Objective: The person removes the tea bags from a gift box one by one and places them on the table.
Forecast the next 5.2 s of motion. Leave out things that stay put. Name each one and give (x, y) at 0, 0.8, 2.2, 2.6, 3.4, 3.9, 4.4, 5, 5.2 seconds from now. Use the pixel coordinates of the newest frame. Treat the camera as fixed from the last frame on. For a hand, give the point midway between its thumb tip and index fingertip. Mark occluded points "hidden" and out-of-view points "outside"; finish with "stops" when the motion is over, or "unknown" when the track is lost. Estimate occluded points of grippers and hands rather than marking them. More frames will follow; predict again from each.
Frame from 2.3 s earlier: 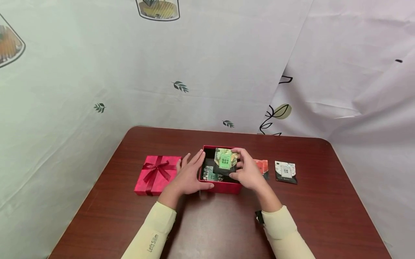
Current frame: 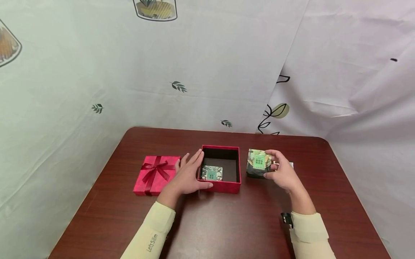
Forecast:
lime green tea bag packet: (259, 163) (276, 165) (302, 171) (307, 173) stops
right hand: (265, 165) (283, 167) (310, 172) (316, 174) (319, 176) (317, 176) (317, 173) unknown

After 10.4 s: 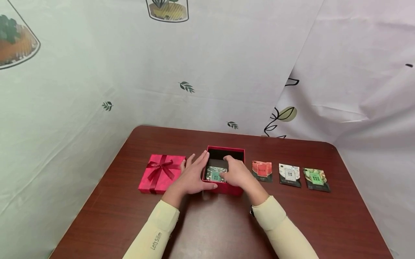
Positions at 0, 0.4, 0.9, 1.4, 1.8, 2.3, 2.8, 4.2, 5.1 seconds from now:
teal tea bag packet: (216, 176) (216, 176) (214, 175) (213, 174) (214, 173) (214, 174) (215, 173) (231, 166) (248, 169)
right hand: (219, 168) (215, 170) (214, 171) (213, 172) (213, 172) (214, 175) (215, 173) (233, 159) (250, 163)

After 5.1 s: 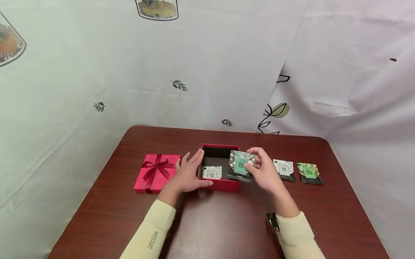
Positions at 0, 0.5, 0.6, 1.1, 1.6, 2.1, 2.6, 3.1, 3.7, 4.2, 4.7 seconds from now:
teal tea bag packet: (241, 165) (253, 172) (254, 173) (257, 183) (258, 190) (257, 195) (256, 196) (254, 193) stops
right hand: (244, 159) (257, 167) (259, 168) (261, 177) (259, 184) (259, 189) (260, 190) (261, 176) (246, 161) (226, 161) (216, 166)

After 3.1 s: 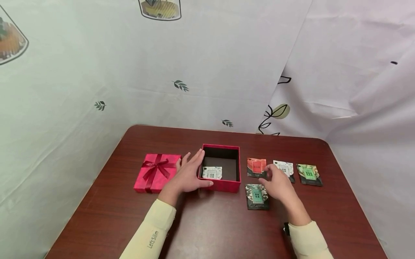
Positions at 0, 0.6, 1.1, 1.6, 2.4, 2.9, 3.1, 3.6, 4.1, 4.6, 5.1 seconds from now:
right hand: (261, 177) (246, 161) (227, 161) (217, 167) (213, 170) (212, 171) (211, 171) (210, 172) (208, 173) (208, 173) (212, 169)

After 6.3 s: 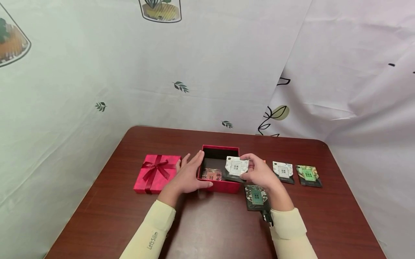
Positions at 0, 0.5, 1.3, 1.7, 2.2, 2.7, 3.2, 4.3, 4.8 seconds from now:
white tea bag packet: (236, 168) (245, 174) (267, 189) (274, 191) (282, 197) (285, 198) stops
right hand: (238, 169) (248, 175) (271, 190) (278, 193) (287, 199) (290, 200) (290, 201) (292, 198) (291, 184)

